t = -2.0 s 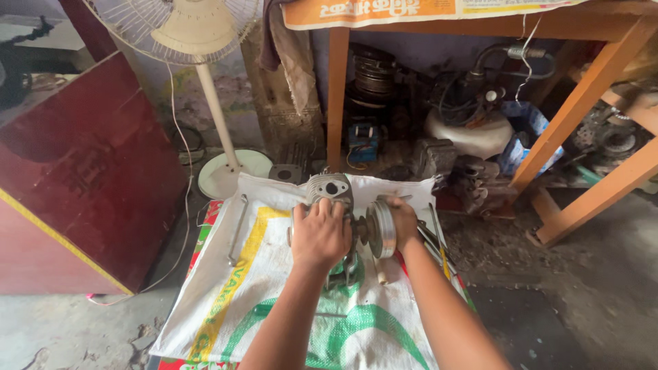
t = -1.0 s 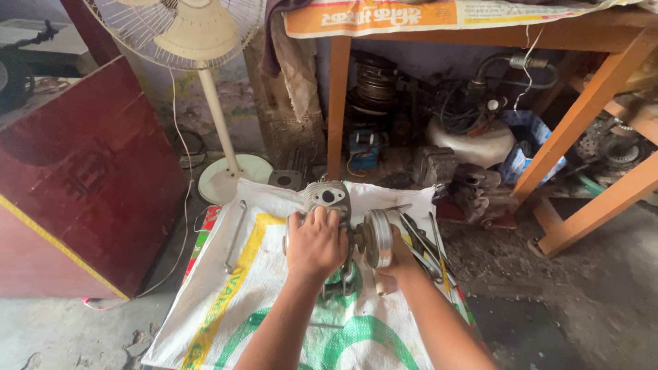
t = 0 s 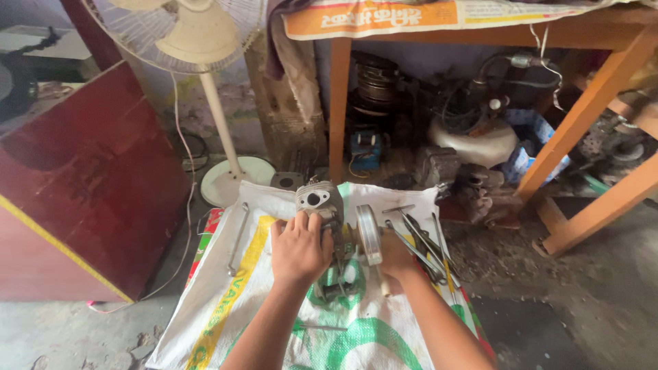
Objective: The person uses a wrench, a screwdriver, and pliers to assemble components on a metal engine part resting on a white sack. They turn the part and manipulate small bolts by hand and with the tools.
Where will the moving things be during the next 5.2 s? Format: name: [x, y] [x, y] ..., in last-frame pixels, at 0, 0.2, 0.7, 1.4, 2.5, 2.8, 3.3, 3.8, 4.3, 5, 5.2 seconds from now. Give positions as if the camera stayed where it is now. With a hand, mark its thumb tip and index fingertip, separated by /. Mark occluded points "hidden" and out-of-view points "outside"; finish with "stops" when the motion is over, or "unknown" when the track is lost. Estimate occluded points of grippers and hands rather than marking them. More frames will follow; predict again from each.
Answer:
metal engine with flywheel: [329, 238] [324, 239] [310, 237] [304, 247] [340, 244] stops
small dark metal rod tool: hidden [382, 232] [368, 204] hidden hidden hidden [370, 213] [368, 217] [372, 215] [373, 223] [373, 223]
left hand: [328, 230]/[317, 226] [320, 231]/[309, 228] [290, 238]/[288, 232] [286, 237]/[281, 235] [324, 221]/[322, 214] stops
right hand: [365, 244]/[364, 239] [377, 237]/[373, 230] [361, 209]/[361, 202] [307, 208]/[299, 213] [369, 216]/[363, 213] [367, 226]/[366, 218] [365, 219]/[366, 213] [368, 226]/[368, 221] [363, 218]/[364, 210] [368, 232]/[369, 226] [369, 233]/[366, 220]

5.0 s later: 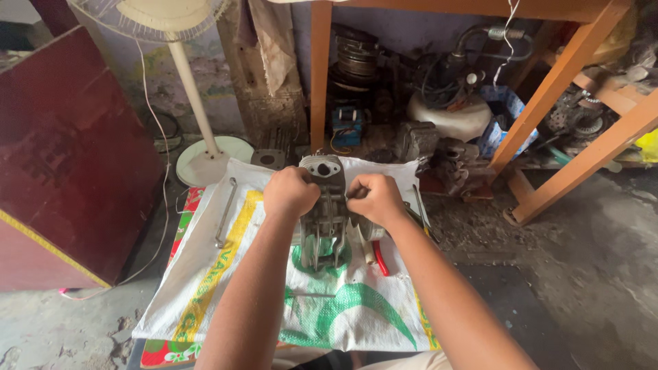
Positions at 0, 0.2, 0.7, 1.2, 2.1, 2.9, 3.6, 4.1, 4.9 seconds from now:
small dark metal rod tool: [356, 193] [356, 193] [355, 182] [351, 179] [354, 183] [355, 185] [351, 185] [353, 185] [348, 177]
right hand: [352, 202]/[352, 196] [353, 203]/[349, 190] [348, 193]/[348, 184] [346, 187]/[347, 181] [350, 194]/[348, 184] [348, 194]/[350, 190] [348, 192]/[349, 185] [345, 192]/[348, 187] [342, 181]/[352, 180]

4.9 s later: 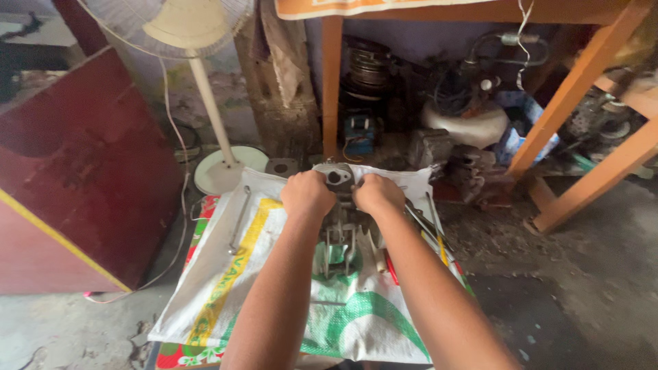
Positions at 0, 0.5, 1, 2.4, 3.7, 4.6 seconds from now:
small dark metal rod tool: [359, 184] [362, 174] [343, 177] [343, 181] [356, 170] [366, 172]
left hand: [326, 196]/[326, 187] [333, 189]/[325, 182] [341, 187]/[336, 181] [337, 195]/[327, 182] [328, 174]/[322, 175] [353, 178]/[344, 179]
right hand: [353, 188]/[363, 187] [355, 173]/[359, 171] [345, 180]/[342, 173] [344, 186]/[345, 176] [349, 179]/[354, 170] [366, 177]/[364, 164]

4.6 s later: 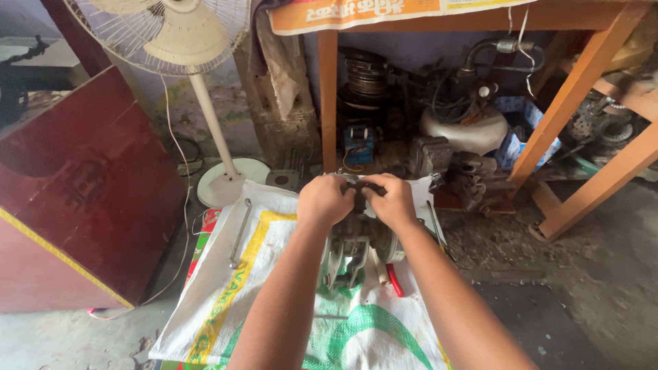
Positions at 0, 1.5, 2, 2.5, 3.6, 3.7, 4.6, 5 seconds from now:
small dark metal rod tool: [365, 186] [346, 192] [343, 189] hidden [346, 189] stops
left hand: [352, 192]/[344, 194] [334, 198]/[332, 190] [332, 194]/[331, 189] [338, 189]/[334, 193] [338, 194]/[332, 194] [338, 194]/[334, 193] [336, 196]/[335, 202] [335, 199]/[332, 195]
right hand: [366, 191]/[364, 179] [342, 195]/[345, 190] [341, 195]/[343, 190] [346, 193]/[346, 191] [343, 196]/[341, 185] [346, 195]/[343, 189] [344, 199]/[344, 194] [341, 199]/[343, 189]

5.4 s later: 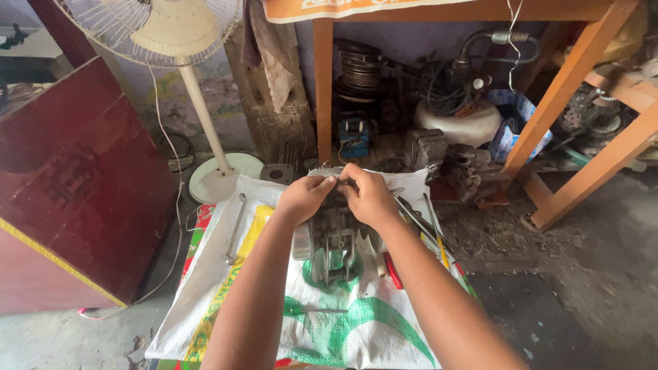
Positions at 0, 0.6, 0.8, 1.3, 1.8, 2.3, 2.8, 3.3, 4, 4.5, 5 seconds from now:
small dark metal rod tool: [344, 182] [341, 181] [336, 182] [340, 181] [341, 183] [338, 176] [353, 170] [343, 172] stops
left hand: [334, 179]/[328, 192] [331, 189]/[325, 186] [330, 191]/[323, 185] [334, 188]/[325, 196] [332, 190]/[328, 188] [334, 192]/[333, 169] [334, 198]/[326, 191] [332, 200]/[325, 174] [330, 183]/[321, 174] [327, 174]/[320, 175] [326, 186]/[320, 168]
right hand: [340, 188]/[345, 179] [337, 184]/[335, 174] [338, 187]/[337, 178] [343, 186]/[341, 179] [338, 187]/[336, 175] [342, 181]/[345, 174] [349, 172]/[359, 169] [336, 182]/[342, 170] [336, 172]/[347, 169] [333, 183]/[349, 174] [334, 180]/[347, 170]

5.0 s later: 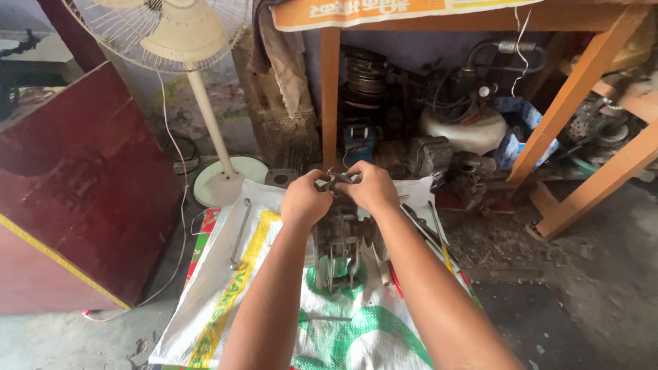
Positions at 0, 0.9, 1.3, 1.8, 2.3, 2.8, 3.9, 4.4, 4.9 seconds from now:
small dark metal rod tool: [345, 178] [341, 178] [337, 176] [330, 178] [337, 176] [339, 178] [337, 179] [350, 177] [349, 178]
right hand: [338, 187]/[352, 178] [336, 190]/[348, 182] [334, 191]/[348, 182] [331, 191]/[342, 184] [332, 188]/[341, 178] [334, 188]/[338, 176] [343, 184]/[337, 176] [343, 182]/[346, 175] [342, 185]/[349, 178]

